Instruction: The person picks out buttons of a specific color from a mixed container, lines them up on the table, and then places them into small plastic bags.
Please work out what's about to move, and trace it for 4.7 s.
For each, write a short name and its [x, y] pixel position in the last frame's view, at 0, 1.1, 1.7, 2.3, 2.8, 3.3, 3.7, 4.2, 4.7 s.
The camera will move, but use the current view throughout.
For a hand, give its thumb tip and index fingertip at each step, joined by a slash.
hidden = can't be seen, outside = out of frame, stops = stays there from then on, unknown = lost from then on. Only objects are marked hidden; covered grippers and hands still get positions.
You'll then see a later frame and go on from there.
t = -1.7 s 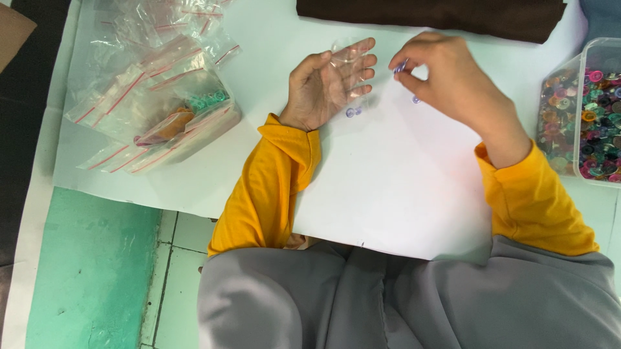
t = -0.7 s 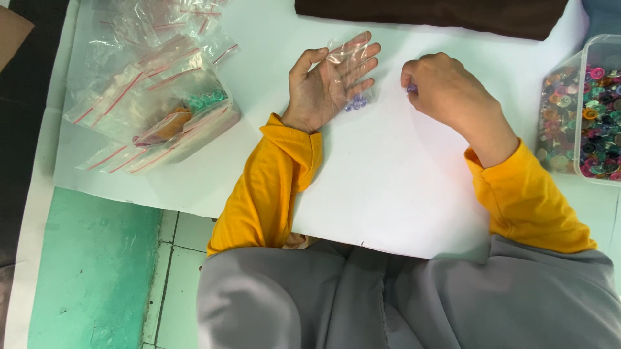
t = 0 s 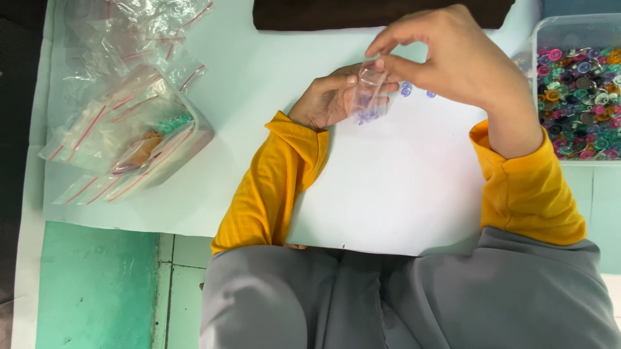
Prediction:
small clear zip bag: [371, 93] [359, 101] [353, 78] [366, 100] [355, 63] [360, 92] [369, 97] [351, 78] [367, 44]
purple button: [406, 89] [371, 75] hidden hidden hidden hidden hidden hidden hidden
purple button: [431, 94] hidden hidden [381, 72] [353, 99] [363, 65] hidden hidden hidden
left hand: [358, 79]/[388, 66] [355, 83]/[388, 74] [331, 53]/[374, 45] [358, 86]/[390, 79] [334, 47]/[366, 33] [339, 49]/[372, 48] [348, 51]/[389, 50] [313, 35]/[356, 27] [351, 51]/[353, 37]
right hand: [376, 59]/[374, 59] [364, 80]/[359, 81] [439, 85]/[433, 94] [383, 72]/[377, 68] [350, 106]/[346, 99] [354, 72]/[357, 64] [368, 57]/[368, 44] [361, 78]/[368, 59] [374, 65]/[382, 66]

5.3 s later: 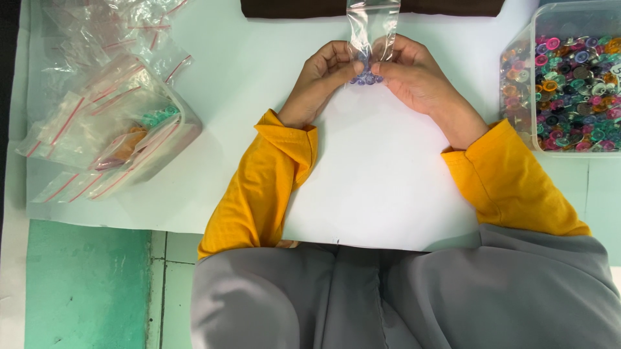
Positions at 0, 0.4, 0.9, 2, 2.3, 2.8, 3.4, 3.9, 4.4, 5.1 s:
small clear zip bag: [372, 41] [373, 45] [371, 59] [381, 40] [379, 36] [386, 38] [389, 37] [391, 41] [397, 45] [384, 41]
right hand: [372, 68]/[373, 55] [375, 70]/[378, 58] [373, 71]/[366, 50] [374, 66]/[380, 32] [380, 60]/[378, 34] [377, 65]/[378, 41] [381, 65]/[382, 38] [377, 62]/[375, 47] [380, 59]/[382, 57] [377, 60]/[378, 40]

